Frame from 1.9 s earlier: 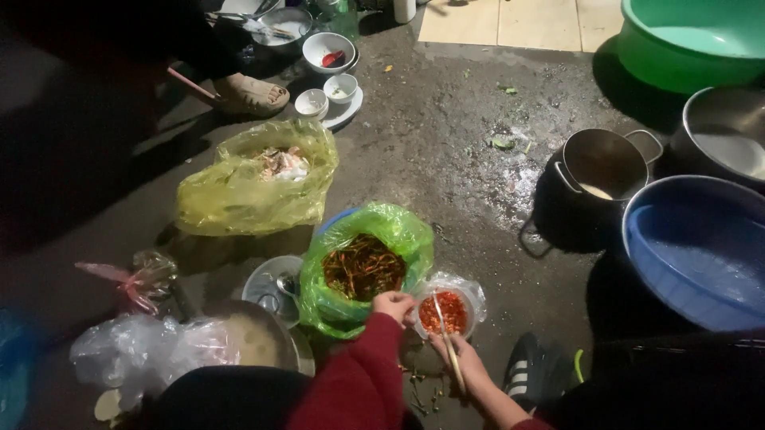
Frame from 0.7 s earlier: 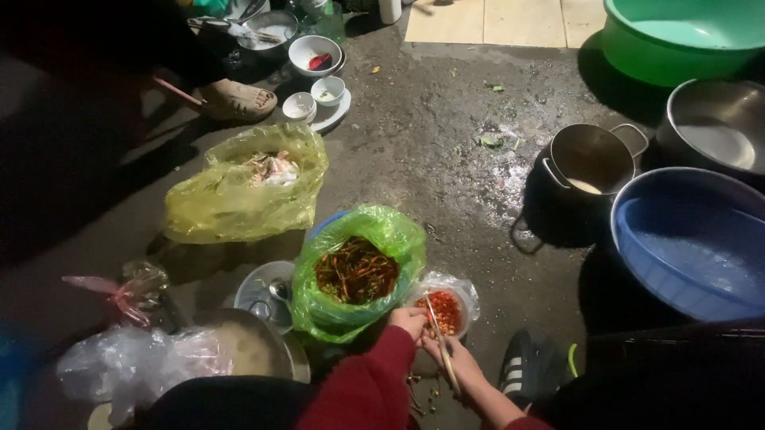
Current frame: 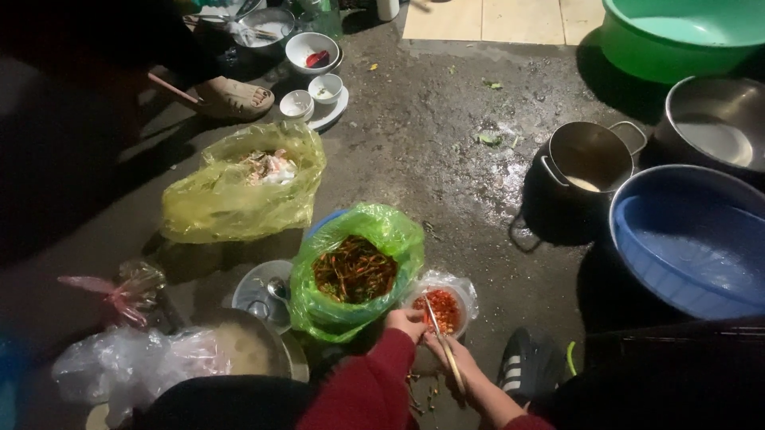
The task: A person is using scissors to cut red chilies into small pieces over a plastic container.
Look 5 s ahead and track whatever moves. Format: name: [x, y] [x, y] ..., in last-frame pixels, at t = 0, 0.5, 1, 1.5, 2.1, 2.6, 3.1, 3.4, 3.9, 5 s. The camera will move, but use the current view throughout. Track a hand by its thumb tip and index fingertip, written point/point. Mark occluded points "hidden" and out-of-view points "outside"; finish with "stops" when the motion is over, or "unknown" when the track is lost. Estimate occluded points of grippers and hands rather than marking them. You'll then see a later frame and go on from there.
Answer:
right hand: [426, 333]/[425, 339] [422, 342]/[424, 345] [424, 344]/[427, 346] [422, 341]/[428, 339] [432, 350]/[435, 344] [424, 343]/[425, 336] [428, 346]/[430, 346] [421, 349]/[440, 340] [428, 351]/[437, 340] [420, 353]/[440, 340]

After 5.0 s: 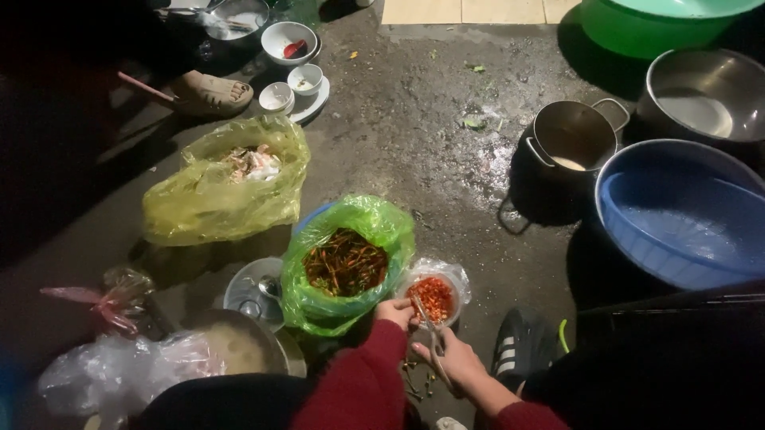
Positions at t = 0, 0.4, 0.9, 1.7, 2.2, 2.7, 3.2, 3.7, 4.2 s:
right hand: [413, 343]/[432, 328] [421, 342]/[434, 336] [419, 331]/[423, 337] [419, 339]/[435, 330] [422, 346]/[438, 344] [413, 341]/[424, 340] [419, 346]/[433, 346] [410, 353]/[436, 337] [417, 341]/[433, 338]

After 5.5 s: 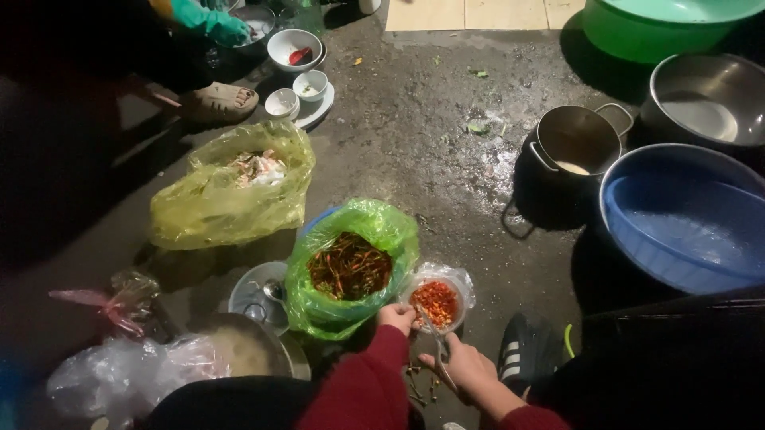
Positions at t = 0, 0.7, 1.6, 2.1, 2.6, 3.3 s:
metal scissors: [439, 342] [438, 342] [437, 348] [436, 349] [438, 350] [455, 332]
right hand: [418, 355]/[442, 344] [422, 341]/[427, 351] [417, 354]/[442, 347] [418, 350]/[440, 352] [422, 353]/[439, 355] [438, 327]/[449, 339]

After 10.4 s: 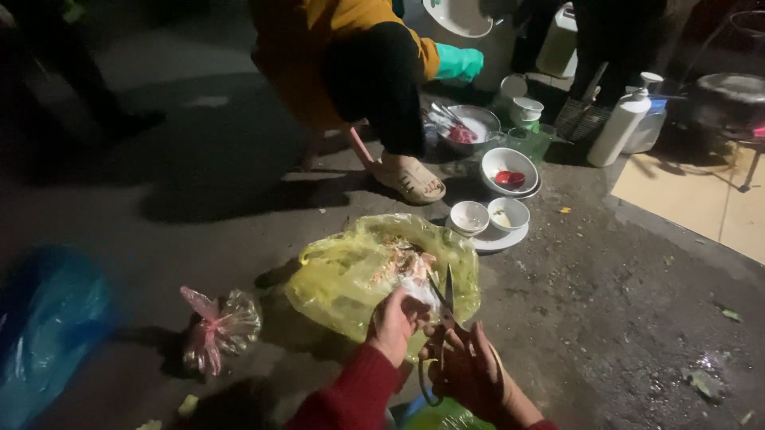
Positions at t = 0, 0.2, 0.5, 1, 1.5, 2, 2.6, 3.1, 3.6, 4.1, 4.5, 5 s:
metal scissors: [449, 325] [447, 329] [431, 343] [437, 344] [440, 377] [453, 328] [455, 333] [447, 337] [491, 345] [561, 367] outside hidden
white tissue: [418, 295] [422, 305] [414, 306] [418, 305] [384, 300] [424, 320] [429, 319] [431, 318] [383, 288] hidden hidden hidden
left hand: [404, 285]/[418, 306] [415, 292]/[413, 285] [423, 302]/[415, 308] [419, 320]/[417, 311] [386, 297]/[386, 292] [423, 322]/[425, 318] [430, 328]/[428, 322] [429, 317]/[424, 322] [382, 283]/[379, 286] [472, 305]/[466, 291] [576, 377]/[584, 350] outside
right hand: [436, 376]/[422, 363] [476, 328]/[422, 342] [461, 336]/[406, 349] [471, 337]/[412, 355] [464, 372]/[429, 385] [444, 361]/[466, 328] [438, 364]/[467, 332] [431, 371]/[464, 332] [471, 383]/[498, 356] [599, 374]/[528, 368] outside unknown

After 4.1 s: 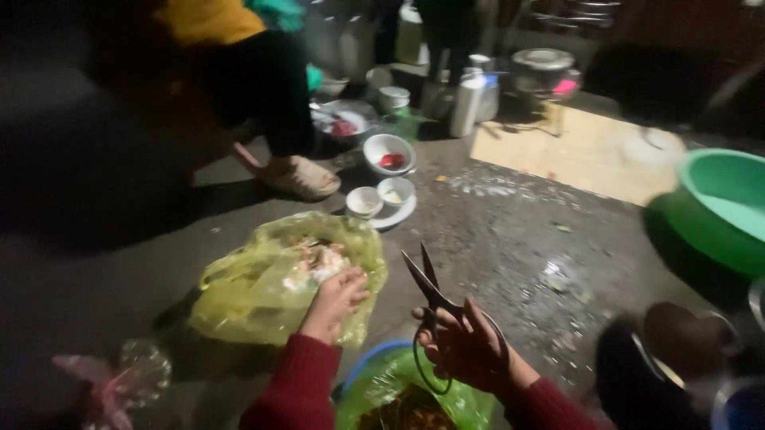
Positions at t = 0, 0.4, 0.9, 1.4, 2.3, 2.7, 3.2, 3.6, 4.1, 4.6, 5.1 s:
metal scissors: [440, 303] outside hidden hidden hidden hidden hidden hidden hidden hidden hidden
plastic container of chopped chilies in a clear bag: hidden hidden hidden hidden outside [529, 379] [532, 334] [519, 342] [524, 330] [454, 329] [484, 355]
left hand: [365, 276]/[360, 267] [444, 305]/[450, 283] [504, 361]/[516, 335] [474, 363]/[490, 337] [506, 418]/[516, 374] [492, 363]/[490, 351] [502, 381]/[502, 356] [459, 352]/[459, 349] [484, 367]/[459, 359] [441, 343]/[454, 345] [476, 364]/[481, 368]
right hand: [465, 298]/[417, 313] outside unknown

